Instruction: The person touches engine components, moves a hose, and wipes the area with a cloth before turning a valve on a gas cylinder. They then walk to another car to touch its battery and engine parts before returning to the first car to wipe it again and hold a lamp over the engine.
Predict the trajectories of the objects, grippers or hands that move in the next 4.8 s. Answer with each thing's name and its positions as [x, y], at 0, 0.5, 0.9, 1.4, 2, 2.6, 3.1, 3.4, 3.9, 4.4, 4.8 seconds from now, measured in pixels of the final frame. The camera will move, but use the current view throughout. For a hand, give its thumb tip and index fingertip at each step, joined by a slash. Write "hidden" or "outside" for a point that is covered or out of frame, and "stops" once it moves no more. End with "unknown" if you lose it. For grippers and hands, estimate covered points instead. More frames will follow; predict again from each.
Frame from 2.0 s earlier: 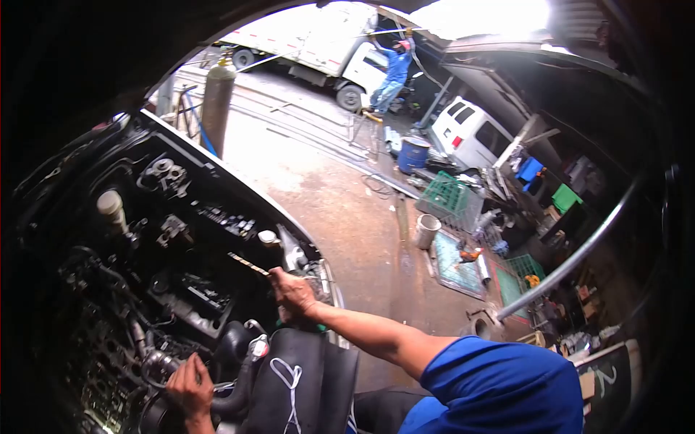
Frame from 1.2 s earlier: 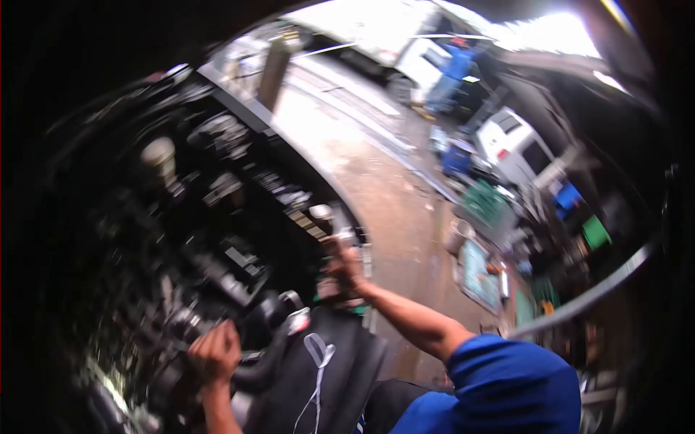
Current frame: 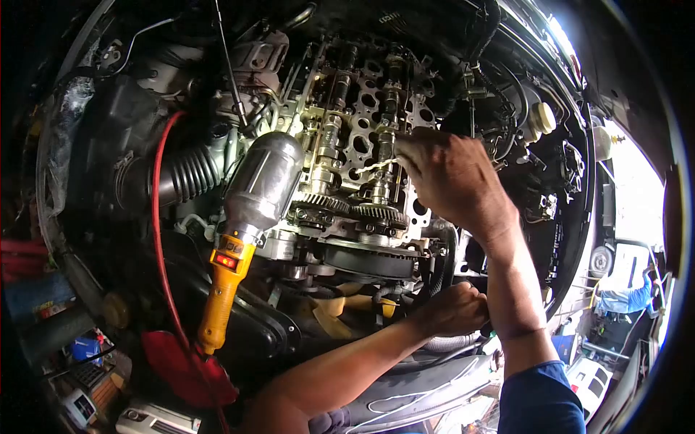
left hand: [483, 317]/[480, 315] [491, 318]/[496, 304] [491, 318]/[494, 302] [492, 319]/[495, 306] [487, 317]/[502, 298] [490, 316]/[496, 303] [491, 317]/[498, 301] [494, 318]/[501, 301] [493, 318]/[500, 304] stops
right hand: [418, 156]/[407, 149] [367, 176]/[364, 165] [360, 179]/[358, 170] [368, 176]/[360, 166] [360, 176]/[367, 169] [362, 172]/[363, 170] [366, 170]/[365, 169] [372, 169]/[367, 166] [364, 170]/[359, 165] [370, 172]/[364, 170] [367, 176]/[364, 170]

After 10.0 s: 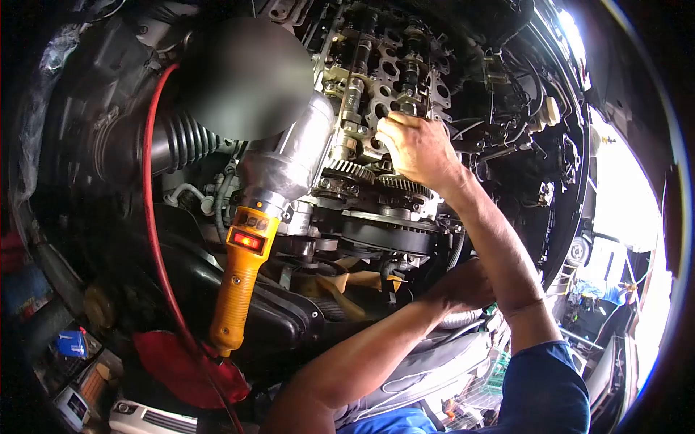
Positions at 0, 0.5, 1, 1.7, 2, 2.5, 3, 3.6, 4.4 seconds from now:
left hand: [505, 295]/[505, 280] [504, 289]/[506, 284] [499, 292]/[503, 286] [499, 292]/[506, 286] [497, 292]/[503, 286] [495, 292]/[500, 288] [504, 294]/[506, 279] [500, 292]/[502, 288] [503, 290]/[492, 290]
right hand: [392, 145]/[384, 134] [387, 141]/[384, 137] [389, 141]/[382, 131] [388, 144]/[385, 141] [388, 141]/[384, 137] [390, 145]/[388, 140] [393, 145]/[387, 136] [391, 142]/[392, 141] [585, 353]/[580, 348]

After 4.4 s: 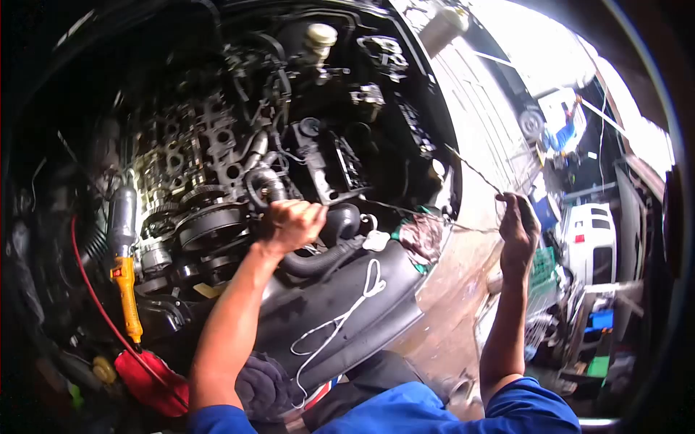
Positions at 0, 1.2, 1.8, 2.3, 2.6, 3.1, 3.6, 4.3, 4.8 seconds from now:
thin twisted swab stick: [476, 171] [403, 167] [357, 152] hidden hidden hidden hidden hidden hidden
red air hose: [112, 325] [112, 325] [112, 325] [70, 267] [232, 325] [371, 355] [334, 387] [415, 348] [451, 332]
dark purple-grey cloth: [264, 385] [264, 385] [264, 385] [264, 385] [264, 385] [264, 385] [264, 385] [238, 386] outside
left hand: [325, 208]/[315, 216] [286, 407]/[274, 399] [163, 384]/[153, 371] [77, 292]/[79, 288] [239, 375]/[223, 361] [377, 379]/[361, 367] [188, 412]/[181, 396] [240, 393]/[223, 388] outside
right hand: [511, 199]/[501, 198] [417, 185]/[408, 185] [367, 172]/[369, 158] [417, 243]/[411, 230] [324, 270]/[339, 196] [338, 175]/[333, 132] [411, 176]/[410, 151] [476, 233]/[493, 215] [493, 262]/[507, 236]

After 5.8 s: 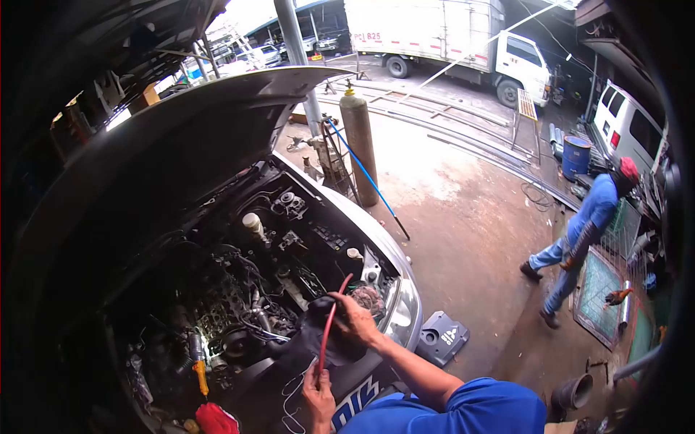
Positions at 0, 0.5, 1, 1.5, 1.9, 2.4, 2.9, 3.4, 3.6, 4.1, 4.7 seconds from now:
red air hose: [324, 349] [321, 343] outside outside [242, 402] [231, 400] [231, 398] [230, 379] [235, 375] [264, 417] [319, 400]
dark purple-grey cloth: [329, 331] [342, 279] [309, 328] [269, 347] [202, 310] [191, 314] [193, 316] [211, 316] [214, 310] [220, 323] [236, 306]
left hand: [325, 371]/[321, 364] [323, 359]/[317, 346] [316, 365]/[314, 362] [279, 372]/[267, 367] [259, 405]/[243, 397] [250, 407]/[242, 402] [249, 402]/[240, 397] [226, 381]/[215, 376] [232, 381]/[220, 375] [241, 380]/[227, 372] outside
right hand: [331, 317]/[334, 296] [347, 271]/[345, 258] [320, 337]/[284, 320] [266, 341]/[247, 331] [202, 319]/[200, 306] [193, 324]/[189, 309] [191, 325]/[186, 309] [216, 326]/[200, 312] [217, 320]/[203, 306] [218, 326]/[208, 318] [228, 306]/[222, 305]

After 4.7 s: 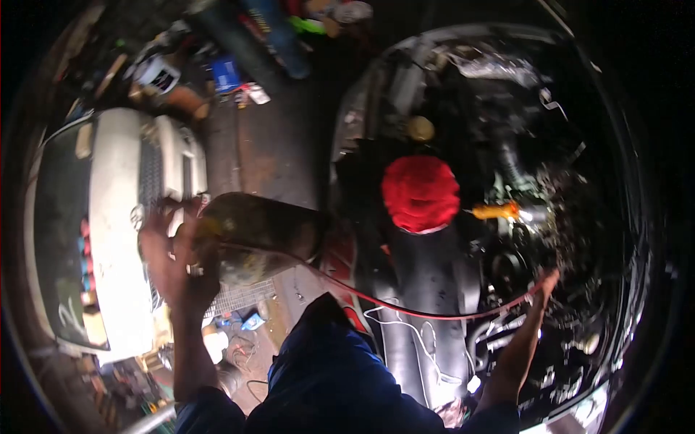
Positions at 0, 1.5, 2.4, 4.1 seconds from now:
red air hose: [396, 308] [398, 295] [389, 300] [386, 297]
dark purple-grey cloth: [542, 270] [544, 257] [543, 258] [540, 249]
left hand: [208, 239]/[193, 205] [154, 261]/[145, 238] [162, 263]/[150, 233] [146, 263]/[148, 217]

